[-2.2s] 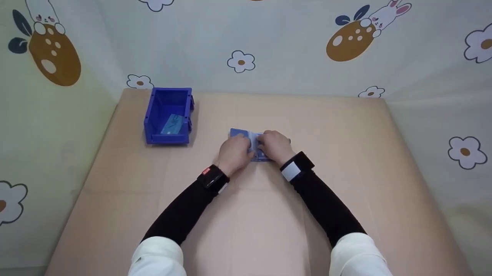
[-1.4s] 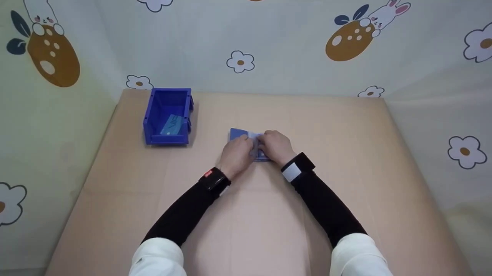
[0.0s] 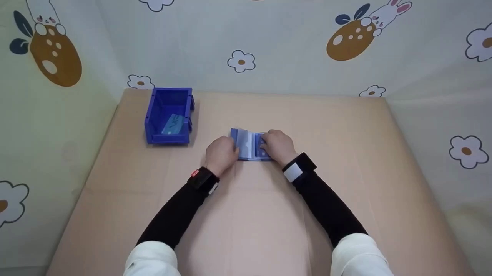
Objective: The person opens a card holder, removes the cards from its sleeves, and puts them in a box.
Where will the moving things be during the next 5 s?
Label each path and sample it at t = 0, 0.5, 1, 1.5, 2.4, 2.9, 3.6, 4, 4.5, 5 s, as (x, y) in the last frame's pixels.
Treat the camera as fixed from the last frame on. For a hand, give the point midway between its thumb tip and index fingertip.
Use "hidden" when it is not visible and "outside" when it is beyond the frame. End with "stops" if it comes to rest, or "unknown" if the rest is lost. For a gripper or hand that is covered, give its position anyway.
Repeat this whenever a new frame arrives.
left hand: (231, 153) (227, 153) (226, 153) (228, 150) (228, 151) (228, 151) (233, 149) (243, 149) (248, 151) (248, 151)
right hand: (259, 146) (259, 147) (259, 146) (259, 147) (269, 146) stops

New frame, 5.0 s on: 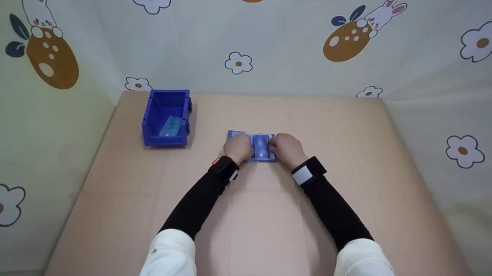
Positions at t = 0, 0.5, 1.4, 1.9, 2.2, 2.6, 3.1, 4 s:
dark blue VIP card: (261, 146) (261, 146) (261, 146) (259, 146) (258, 146) (255, 146) (253, 145) (249, 140)
left hand: (245, 152) (247, 153) (250, 151) (249, 152) (247, 153) (241, 152) (238, 150) (232, 143)

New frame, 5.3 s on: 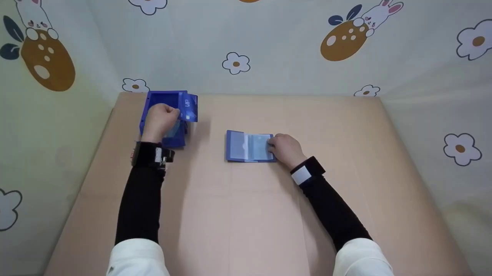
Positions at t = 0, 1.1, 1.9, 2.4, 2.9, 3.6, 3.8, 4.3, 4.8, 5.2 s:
dark blue VIP card: (188, 107) (169, 124) stops
left hand: (170, 117) (154, 126) (179, 124) (206, 134) (223, 139) (225, 151) stops

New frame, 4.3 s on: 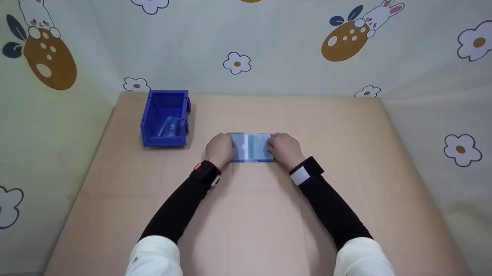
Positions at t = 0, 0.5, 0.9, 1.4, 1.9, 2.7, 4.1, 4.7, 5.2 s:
left hand: (225, 151) (225, 151) (225, 150) (226, 150) (233, 152) (248, 157) (230, 149) (224, 153) (224, 154)
right hand: (265, 148) (263, 149) (259, 150) (256, 151) (255, 151) (254, 150) (260, 149) stops

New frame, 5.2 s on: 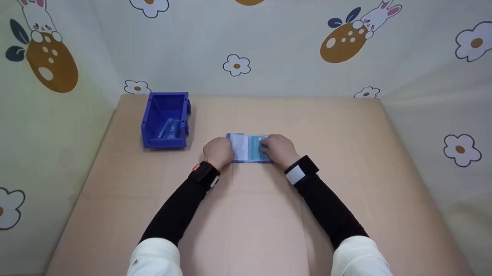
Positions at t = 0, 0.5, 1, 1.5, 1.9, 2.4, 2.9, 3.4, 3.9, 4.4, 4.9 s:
left hand: (224, 155) (224, 153) (224, 152) (224, 152) (224, 152) (229, 149) (242, 149) (244, 153) (247, 153) (243, 153) (237, 151)

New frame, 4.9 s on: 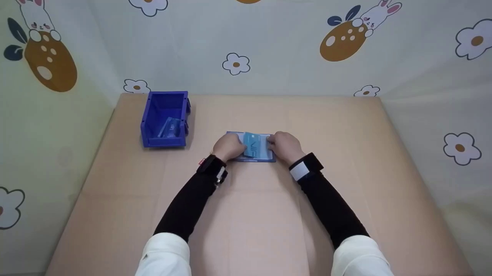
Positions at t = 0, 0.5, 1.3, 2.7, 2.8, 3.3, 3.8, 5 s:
teal VIP card: (251, 145) (247, 141) (239, 127) (166, 108) (168, 109) (172, 123) (169, 127) (169, 127)
left hand: (236, 150) (232, 147) (221, 136) (151, 117) (151, 118) (156, 121) (157, 121) (209, 135)

